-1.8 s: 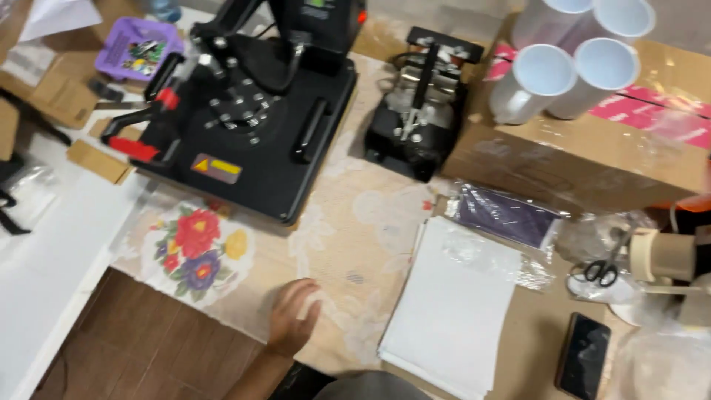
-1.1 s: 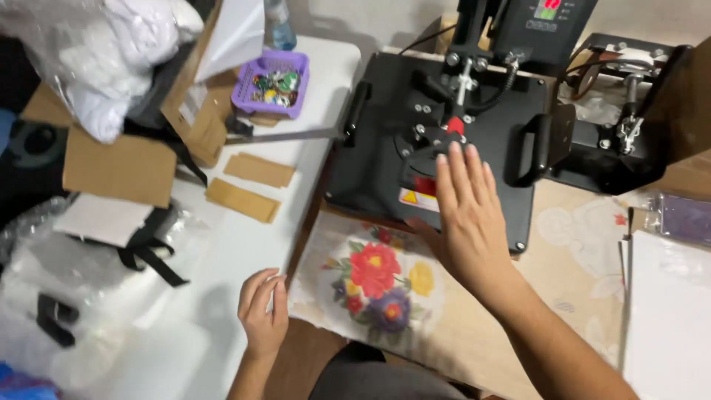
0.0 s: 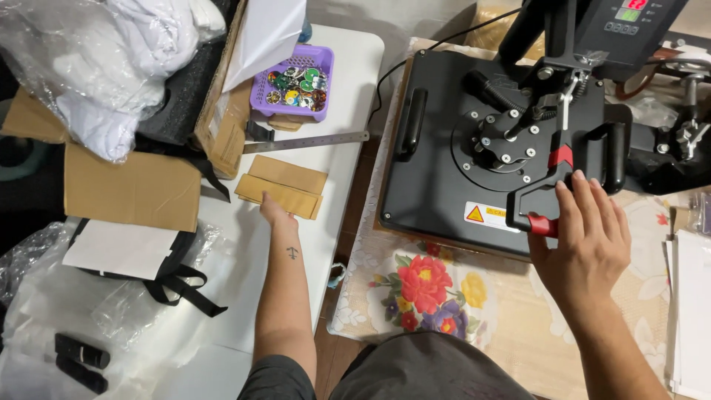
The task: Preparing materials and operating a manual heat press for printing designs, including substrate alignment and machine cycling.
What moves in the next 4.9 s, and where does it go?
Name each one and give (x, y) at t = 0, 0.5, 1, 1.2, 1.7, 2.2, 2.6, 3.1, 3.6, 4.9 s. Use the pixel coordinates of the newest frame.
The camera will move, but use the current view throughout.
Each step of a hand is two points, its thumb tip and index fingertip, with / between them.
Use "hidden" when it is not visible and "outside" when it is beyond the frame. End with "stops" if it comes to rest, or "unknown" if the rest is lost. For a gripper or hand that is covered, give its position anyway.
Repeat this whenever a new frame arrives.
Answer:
left hand: (264, 192)/(268, 195) (328, 161)/(313, 158) (427, 112)/(408, 82) (426, 111)/(412, 84) (427, 110)/(414, 85) (434, 103)/(414, 85) (427, 107)/(412, 87) stops
right hand: (536, 212)/(560, 185) (537, 216)/(550, 189) (533, 209)/(551, 178) (542, 208)/(554, 177) (550, 202)/(553, 176) (553, 201)/(553, 176) (555, 204)/(552, 179) (555, 209)/(552, 180) stops

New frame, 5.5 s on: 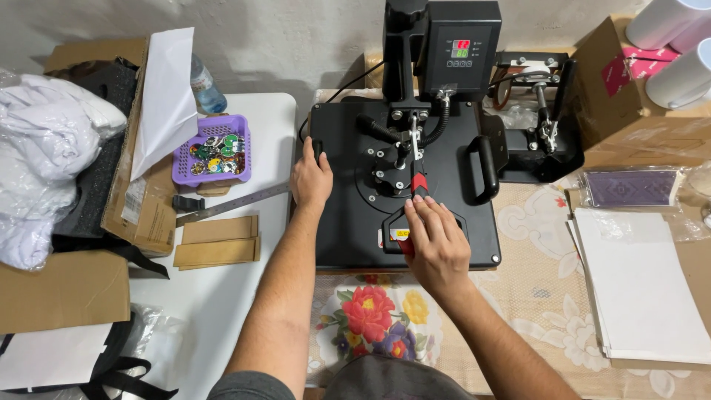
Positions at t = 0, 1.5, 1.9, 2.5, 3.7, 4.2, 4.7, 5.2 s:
black swing-away heat press: (402, 170) (397, 165) (399, 161) (395, 167) (299, 103) (303, 116) stops
left hand: (322, 155)/(307, 139) (319, 152)/(307, 136) (318, 145)/(304, 127) (314, 152)/(303, 121) (185, 315)/(190, 309) (284, 240)/(282, 238) (301, 194)/(297, 195) (309, 191)/(303, 193)
right hand: (415, 228)/(405, 203) (435, 174)/(423, 158) outside (457, 87)/(466, 51) (261, 175)/(282, 150) (357, 203)/(351, 191) (481, 182)/(487, 182) (483, 181)/(487, 183)

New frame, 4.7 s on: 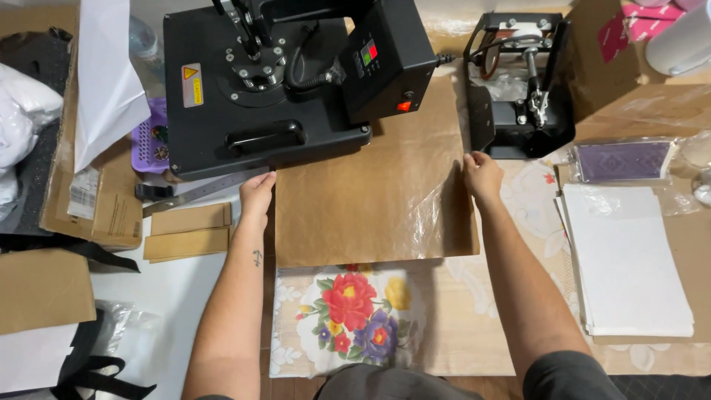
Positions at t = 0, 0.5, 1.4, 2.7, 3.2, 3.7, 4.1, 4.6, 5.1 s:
brown teflon sheet: (375, 183) (376, 185) (427, 350) (395, 297) stops
white paper sheet: hidden hidden (386, 188) (348, 176) (314, 204) (231, 357) (197, 359) stops
left hand: (275, 171)/(271, 172) (283, 168)/(278, 171) (253, 368)/(252, 363) (273, 201)/(277, 206) (256, 242)/(254, 247) outside outside (491, 294)/(492, 275) (567, 264)/(554, 265)
right hand: (466, 154)/(472, 153) (468, 152)/(472, 154) (583, 316)/(584, 319) (437, 141)/(417, 163) (428, 159)/(406, 176) (384, 203)/(374, 213) (426, 228)/(418, 233) (559, 283)/(586, 270) (568, 288)/(579, 267)

